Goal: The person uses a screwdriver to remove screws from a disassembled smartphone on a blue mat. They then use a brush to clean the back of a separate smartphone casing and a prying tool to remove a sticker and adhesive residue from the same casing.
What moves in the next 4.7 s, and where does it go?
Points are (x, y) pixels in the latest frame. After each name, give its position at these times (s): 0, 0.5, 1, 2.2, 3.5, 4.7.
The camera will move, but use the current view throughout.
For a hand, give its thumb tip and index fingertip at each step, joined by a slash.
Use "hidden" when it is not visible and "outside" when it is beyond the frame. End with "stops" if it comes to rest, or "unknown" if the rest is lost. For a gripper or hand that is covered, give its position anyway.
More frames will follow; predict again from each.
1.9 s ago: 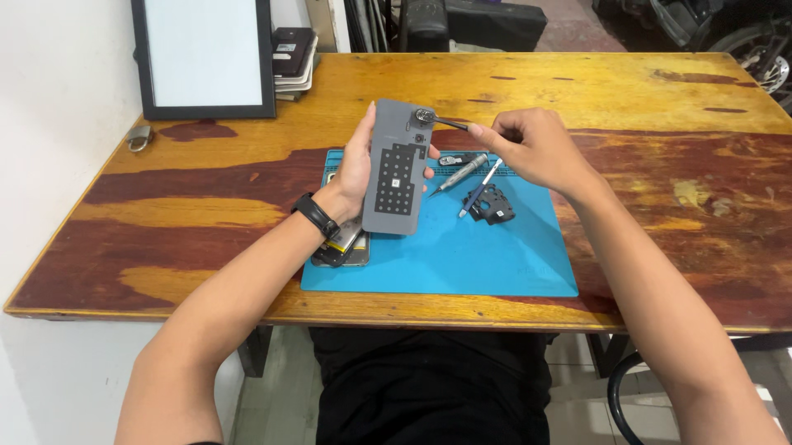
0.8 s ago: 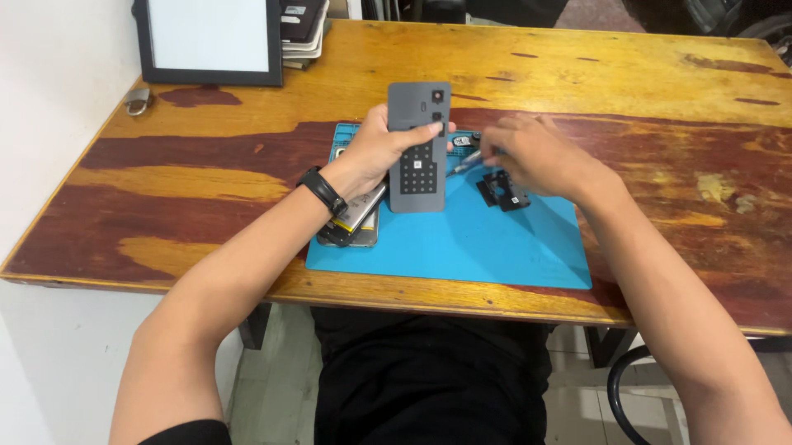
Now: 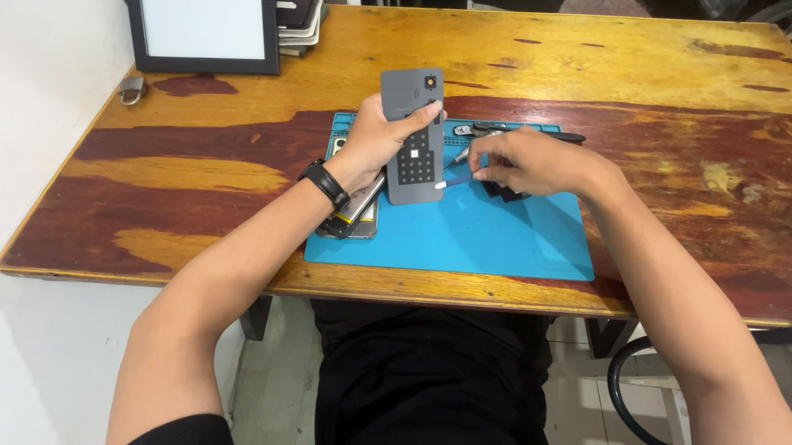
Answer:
blue-handled brush tool: (478, 176) (476, 169) (475, 170) (476, 171) (471, 165) (462, 157)
left hand: (436, 109)/(438, 110) (433, 99)/(432, 108) (437, 100)/(431, 108) (437, 98)/(431, 108) (434, 98)/(430, 108) (432, 93)/(424, 106)
right hand: (480, 179)/(479, 175) (477, 172)/(471, 167) (474, 171)/(463, 164) (479, 173)/(469, 167) (469, 172)/(466, 167) (452, 160)/(480, 166)

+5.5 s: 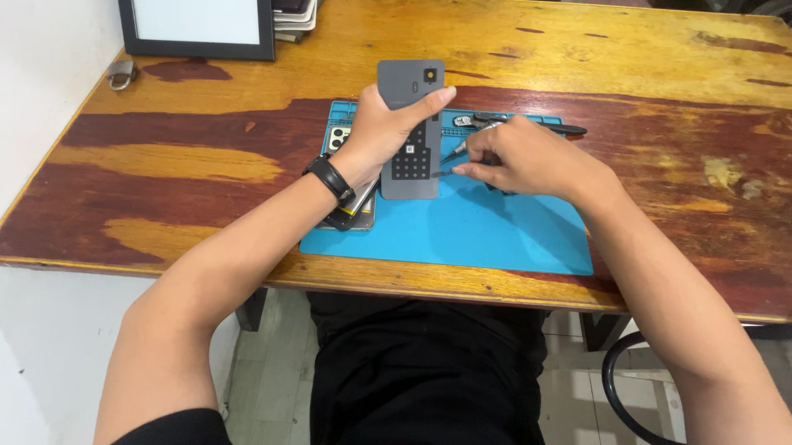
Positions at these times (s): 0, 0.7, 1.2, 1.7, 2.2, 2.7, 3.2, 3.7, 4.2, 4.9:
grey phone back cover: (411, 130) (410, 133) (412, 133) (417, 134) (422, 138) (425, 140) (428, 145) (422, 144) stops
blue-handled brush tool: (473, 169) (475, 178) (481, 179) (488, 143) (503, 115) (506, 108) (530, 80) (503, 106) (498, 116) (500, 112)
left hand: (449, 96)/(436, 105) (449, 113)/(435, 110) (450, 111)/(436, 110) (447, 111)/(441, 115) (431, 86)/(435, 129) (436, 91)/(443, 131) (442, 97)/(441, 136) (434, 94)/(440, 130) stops
right hand: (460, 174)/(488, 172) (459, 184)/(487, 181) (460, 183)/(493, 181) (469, 148)/(487, 149) (485, 116)/(502, 124) (490, 107)/(506, 124) (513, 73)/(527, 91) (486, 108)/(509, 112) (479, 118)/(496, 119) (482, 115)/(496, 113)

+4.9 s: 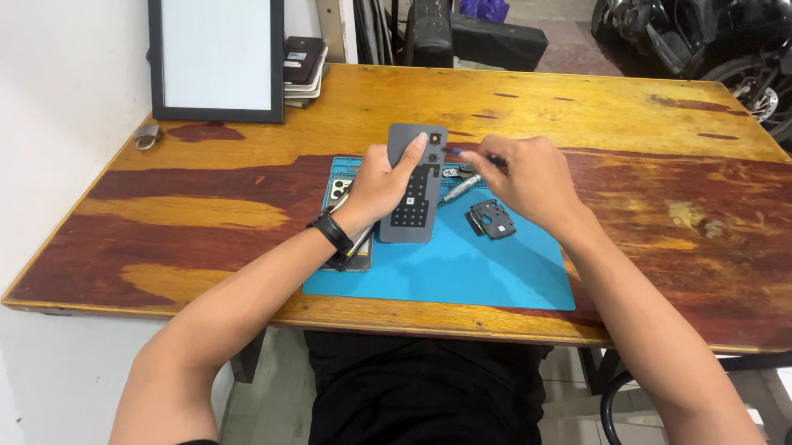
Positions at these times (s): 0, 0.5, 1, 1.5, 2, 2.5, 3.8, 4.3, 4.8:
grey phone back cover: (413, 183) (412, 183) (414, 182) (414, 182) (420, 192) stops
left hand: (422, 139)/(425, 174) (424, 140)/(424, 175) (425, 139)/(430, 170) (428, 143)/(434, 165) (440, 155)/(445, 159) stops
right hand: (466, 160)/(479, 158) (468, 146)/(485, 154) (466, 153)/(480, 157) (466, 155)/(479, 160) (477, 140)/(478, 135) (478, 139)/(477, 142) (457, 164)/(453, 159) stops

